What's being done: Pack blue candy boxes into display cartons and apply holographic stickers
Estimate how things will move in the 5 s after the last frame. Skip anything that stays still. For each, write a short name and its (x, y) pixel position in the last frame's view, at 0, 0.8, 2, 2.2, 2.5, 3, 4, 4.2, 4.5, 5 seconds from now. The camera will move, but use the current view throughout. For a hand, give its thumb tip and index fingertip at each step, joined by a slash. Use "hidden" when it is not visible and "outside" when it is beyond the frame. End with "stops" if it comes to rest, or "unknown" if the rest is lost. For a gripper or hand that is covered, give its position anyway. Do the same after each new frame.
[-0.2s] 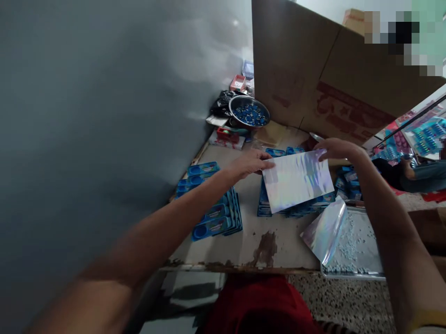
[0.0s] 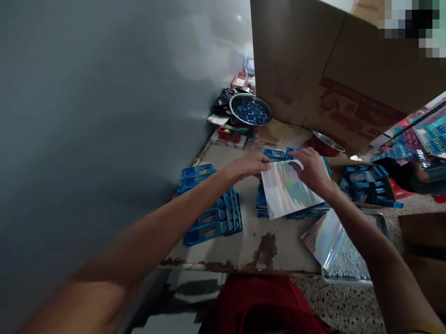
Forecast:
holographic sticker sheet: (291, 188) (299, 188) (278, 186) (278, 186) (278, 186) (278, 186) (278, 186) (278, 186) (287, 187) (294, 187)
holographic sticker strip: hidden hidden (172, 167) (181, 172) (187, 173) stops
holographic sticker strip: hidden hidden hidden (202, 193) (209, 192) (183, 182) (189, 185) (186, 184) (188, 184) (190, 183)
left hand: (274, 170)/(275, 171) (271, 171)/(274, 173) (165, 165)/(163, 175) (170, 170)/(166, 181) (178, 170)/(174, 180) (160, 188)/(168, 188) unknown
right hand: (291, 160)/(287, 153) (279, 179)/(280, 183) (177, 163)/(191, 170) (191, 166)/(198, 171) (198, 167)/(204, 170) (157, 146)/(190, 157) (196, 179)/(209, 168) (184, 179)/(210, 166) (262, 171)/(258, 169) (288, 167)/(283, 160)

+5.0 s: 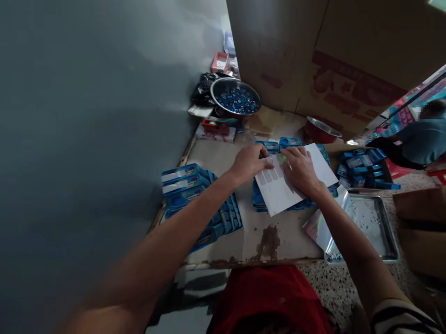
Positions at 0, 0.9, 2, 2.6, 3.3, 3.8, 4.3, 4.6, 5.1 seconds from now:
holographic sticker strip: hidden (277, 181) (166, 202) (179, 199) stops
holographic sticker strip: hidden (290, 206) (198, 214) (173, 196) (147, 223) (172, 221) (181, 215) stops
left hand: (271, 166)/(267, 158) (253, 151)/(257, 162) (144, 204)/(147, 211) (127, 211)/(137, 212) (132, 226)/(130, 240) (169, 221)/(168, 232) (194, 197)/(187, 190) (284, 164)/(279, 155) (273, 156)/(274, 160)
right hand: (285, 159)/(279, 151) (272, 181)/(280, 185) (186, 192)/(194, 196) (136, 183)/(187, 178) (156, 212)/(182, 195) (178, 215)/(203, 194) (246, 206)/(251, 206) (300, 157)/(293, 147) (291, 164)/(283, 157)

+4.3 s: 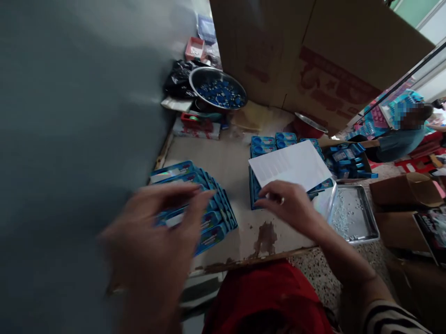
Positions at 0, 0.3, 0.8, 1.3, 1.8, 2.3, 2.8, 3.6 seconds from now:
holographic sticker sheet: (291, 169) (292, 174) (289, 177) (290, 178) (293, 174) (294, 167) stops
holographic sticker strip: hidden hidden hidden hidden (304, 164) (293, 199) (186, 255) (190, 230)
holographic sticker strip: hidden hidden hidden hidden hidden hidden (214, 276) (207, 250)
left hand: (205, 193)/(195, 187) (281, 159)/(275, 150) (270, 151)/(271, 155) (278, 151)/(277, 153) (275, 152)/(276, 153) (276, 191)/(278, 190) (165, 270)/(165, 279) (178, 236)/(170, 246)
right hand: (256, 199)/(259, 199) (297, 151)/(289, 142) (288, 158)/(279, 152) (288, 152)/(284, 147) (308, 166)/(310, 165) (304, 201)/(310, 197) (191, 244)/(214, 242) (191, 226)/(219, 211)

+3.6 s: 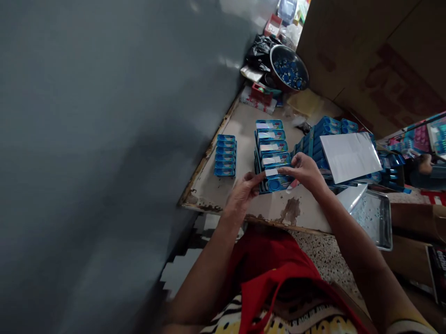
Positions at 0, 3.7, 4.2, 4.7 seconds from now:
bundled stack of blue candy boxes: (272, 157) (210, 158) (219, 162) (227, 167)
holographic sticker strip: (293, 186) (199, 173) hidden hidden
left hand: (266, 172)/(252, 179) (199, 181)/(193, 177) (215, 156)/(216, 156) (273, 183)/(273, 175)
right hand: (276, 168)/(294, 165) (208, 165)/(228, 157) (224, 162)/(231, 158) (261, 225)/(263, 225)

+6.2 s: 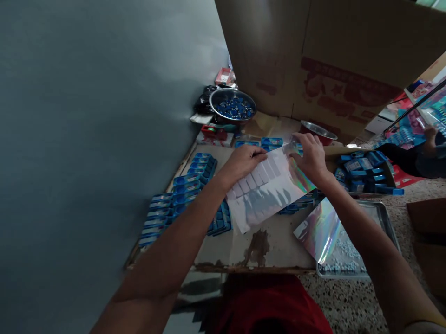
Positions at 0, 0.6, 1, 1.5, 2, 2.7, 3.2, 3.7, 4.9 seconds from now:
holographic sticker sheet: (268, 188) (263, 191) (263, 192) (258, 192) (256, 185) (244, 184) stops
holographic sticker strip: hidden hidden hidden hidden (267, 167) (116, 176) (152, 191) (174, 181) (180, 180)
left hand: (266, 155)/(268, 158) (267, 157)/(268, 160) (263, 158)/(267, 160) (263, 155)/(268, 158) (265, 152)/(268, 154) (97, 177)/(154, 179) (138, 193)/(143, 201) (161, 181)/(160, 188) (129, 200)/(144, 206)
right hand: (291, 149)/(289, 139) (282, 166)/(275, 163) (280, 163)/(278, 163) (278, 165)/(277, 166) (277, 164)/(278, 169) (72, 162)/(129, 167) (161, 186)/(170, 190) (186, 177)/(193, 178) (141, 193)/(173, 182)

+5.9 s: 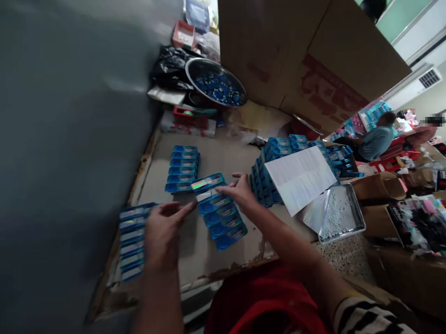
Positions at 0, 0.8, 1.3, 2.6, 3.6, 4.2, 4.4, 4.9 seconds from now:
holographic sticker sheet: (301, 178) (289, 181) (291, 181) (296, 180) (303, 178) stops
holographic sticker strip: hidden hidden hidden (317, 163) (270, 241) (205, 208) stops
left hand: (197, 199)/(179, 204) (303, 159)/(300, 150) (303, 159)/(299, 151) (304, 159)/(300, 151) (261, 242)/(251, 243) (189, 213)/(187, 221) (192, 213)/(188, 221) (191, 221)/(186, 221)

